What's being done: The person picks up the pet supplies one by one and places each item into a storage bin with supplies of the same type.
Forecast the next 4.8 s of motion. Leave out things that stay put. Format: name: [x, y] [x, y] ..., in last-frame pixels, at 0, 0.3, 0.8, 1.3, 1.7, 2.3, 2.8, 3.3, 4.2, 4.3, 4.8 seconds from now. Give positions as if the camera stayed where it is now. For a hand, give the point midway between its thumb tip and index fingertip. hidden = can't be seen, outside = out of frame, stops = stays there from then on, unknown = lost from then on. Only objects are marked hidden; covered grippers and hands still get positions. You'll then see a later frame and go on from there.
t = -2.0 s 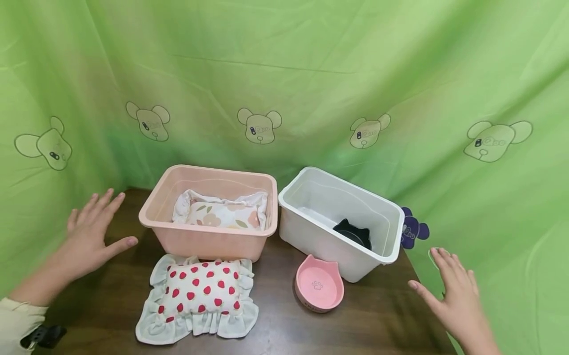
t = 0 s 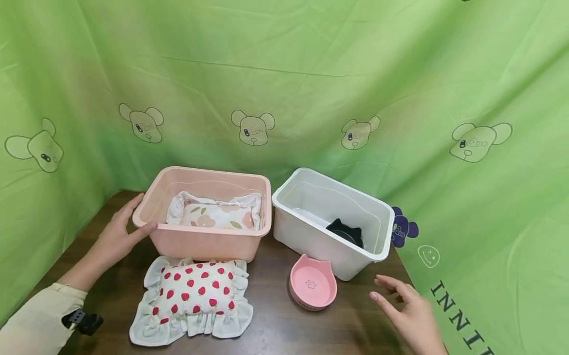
pink cat-ear pet bowl: [312, 284] [312, 284] [312, 284] [312, 284] [312, 284] [312, 283] [312, 284] [307, 286] [303, 291] stops
right hand: [387, 286] [380, 286] [367, 284] [356, 284] [352, 282] [347, 275] [344, 272] [338, 271] [333, 272] [333, 272] [335, 276]

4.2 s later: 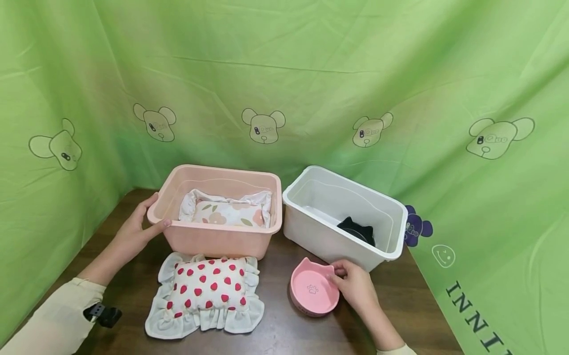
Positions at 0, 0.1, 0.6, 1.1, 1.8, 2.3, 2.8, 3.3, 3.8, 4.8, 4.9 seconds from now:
pink cat-ear pet bowl: [314, 289] [314, 289] [314, 292] [312, 294] [319, 294] [322, 288] [330, 275] [334, 263] [338, 250] [344, 205] [343, 202]
right hand: [344, 271] [344, 271] [346, 275] [345, 275] [343, 271] [346, 266] [353, 253] [354, 241] [356, 227] [364, 183] [363, 179]

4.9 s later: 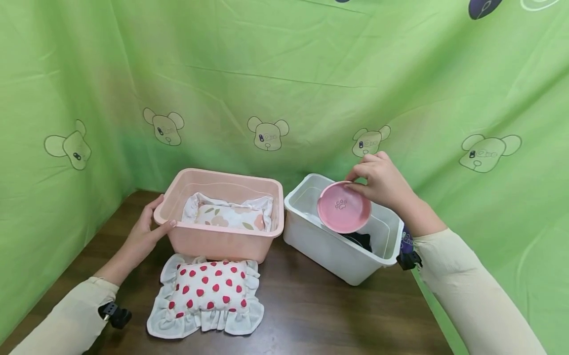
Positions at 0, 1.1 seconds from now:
pink cat-ear pet bowl: [343, 207] [332, 197]
right hand: [362, 186] [350, 178]

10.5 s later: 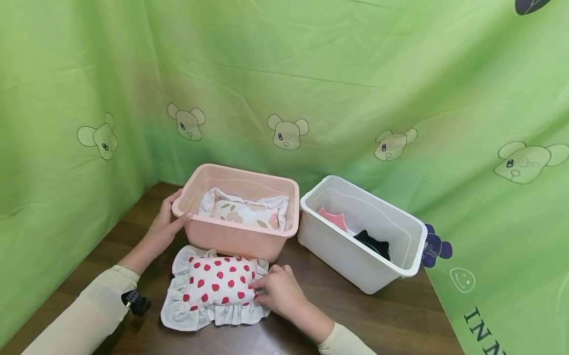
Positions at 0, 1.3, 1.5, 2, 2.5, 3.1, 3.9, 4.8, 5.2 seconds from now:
ruffled strawberry-print pillow: [220, 283] [223, 292] [222, 290] [222, 286] [227, 279] [232, 256] [242, 214] [245, 178] [244, 178]
right hand: [267, 294] [273, 285] [274, 283] [280, 278] [289, 268] [298, 247] [309, 211] [301, 173] [291, 169]

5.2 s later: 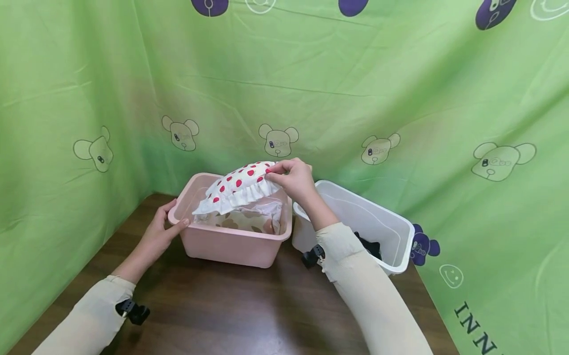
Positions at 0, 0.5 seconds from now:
ruffled strawberry-print pillow: [238, 183] [232, 196]
right hand: [282, 174] [268, 181]

